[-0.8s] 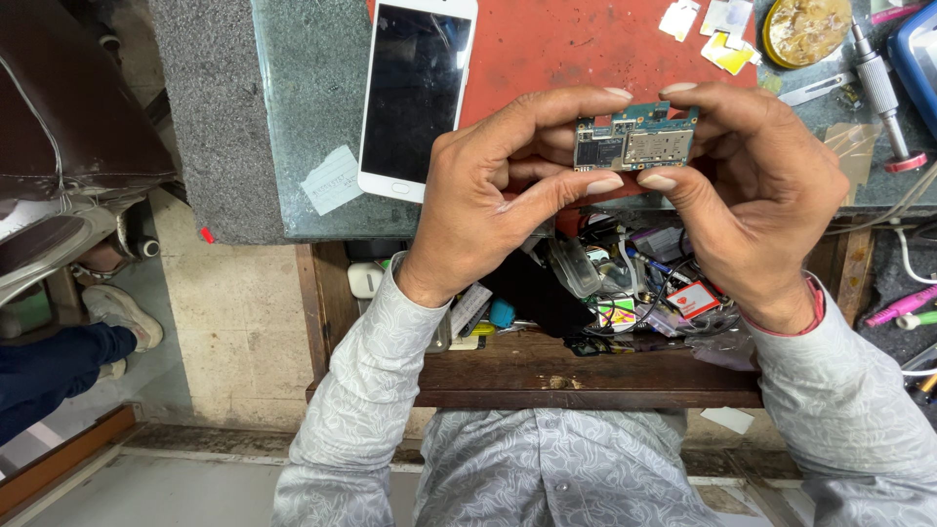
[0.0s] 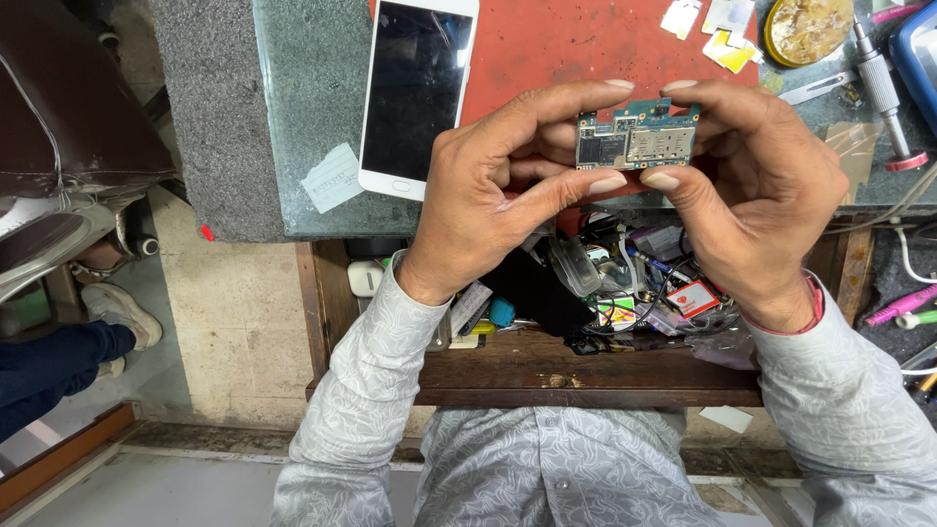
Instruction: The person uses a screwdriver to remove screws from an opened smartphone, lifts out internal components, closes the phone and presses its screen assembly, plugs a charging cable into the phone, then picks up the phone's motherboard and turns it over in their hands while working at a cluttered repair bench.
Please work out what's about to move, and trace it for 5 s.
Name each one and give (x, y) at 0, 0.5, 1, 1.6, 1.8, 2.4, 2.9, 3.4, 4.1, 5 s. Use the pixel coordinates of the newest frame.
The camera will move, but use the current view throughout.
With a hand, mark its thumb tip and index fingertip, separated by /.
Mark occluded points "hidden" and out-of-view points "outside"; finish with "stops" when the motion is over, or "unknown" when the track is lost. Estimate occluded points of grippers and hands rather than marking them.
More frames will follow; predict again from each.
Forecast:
green phone motherboard: (635, 139) (637, 139) (624, 117) (621, 137) stops
small metal shield cover: (728, 15) (728, 15) (728, 15) (728, 15) (729, 16) outside (635, 121) (624, 141) (612, 155) (610, 151)
left hand: (597, 178)/(605, 92) (601, 175)/(600, 91) (604, 158)/(596, 75) (609, 172)/(608, 86) (611, 175)/(609, 77) (610, 180)/(610, 60) (613, 180)/(615, 69) (601, 168)/(604, 118) (605, 187)/(611, 134) (584, 159)/(584, 96)
right hand: (651, 162)/(687, 89) (651, 160)/(687, 89) (798, 97)/(800, 49) (756, 99)/(764, 71) (770, 81)/(770, 45) (786, 31)/(764, 5) (673, 102)/(654, 92) (671, 122)/(665, 106) (650, 148)/(661, 133) (626, 169)/(660, 128)

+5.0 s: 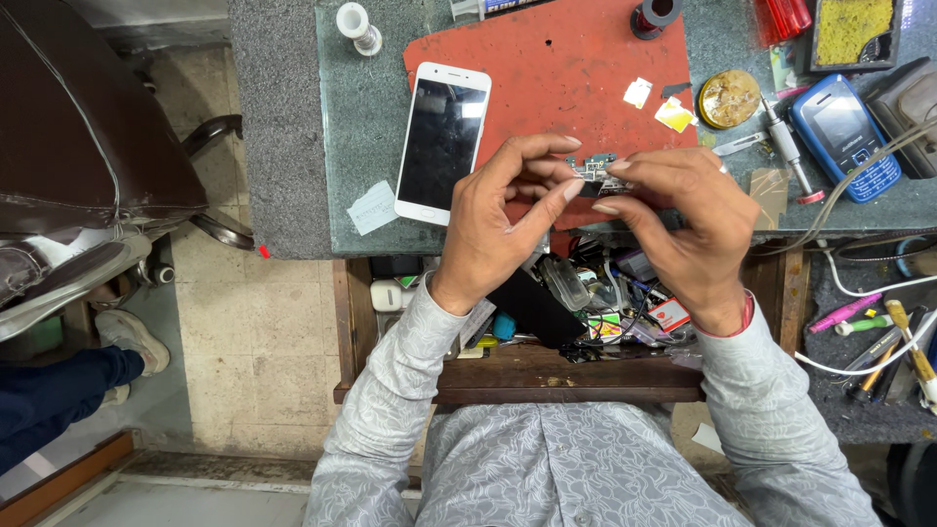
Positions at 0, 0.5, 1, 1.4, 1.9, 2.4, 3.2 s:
left hand: (573, 190)/(571, 145) (567, 181)/(572, 141) (532, 185)/(554, 163) (531, 195)/(565, 175) (549, 205)/(563, 177) (548, 215)/(562, 180) (550, 220)/(560, 184)
right hand: (605, 198)/(628, 168) (601, 195)/(621, 159) (595, 198)/(604, 157) (596, 199)/(600, 157) (617, 206)/(595, 180) (614, 220)/(584, 193) (618, 203)/(594, 167)

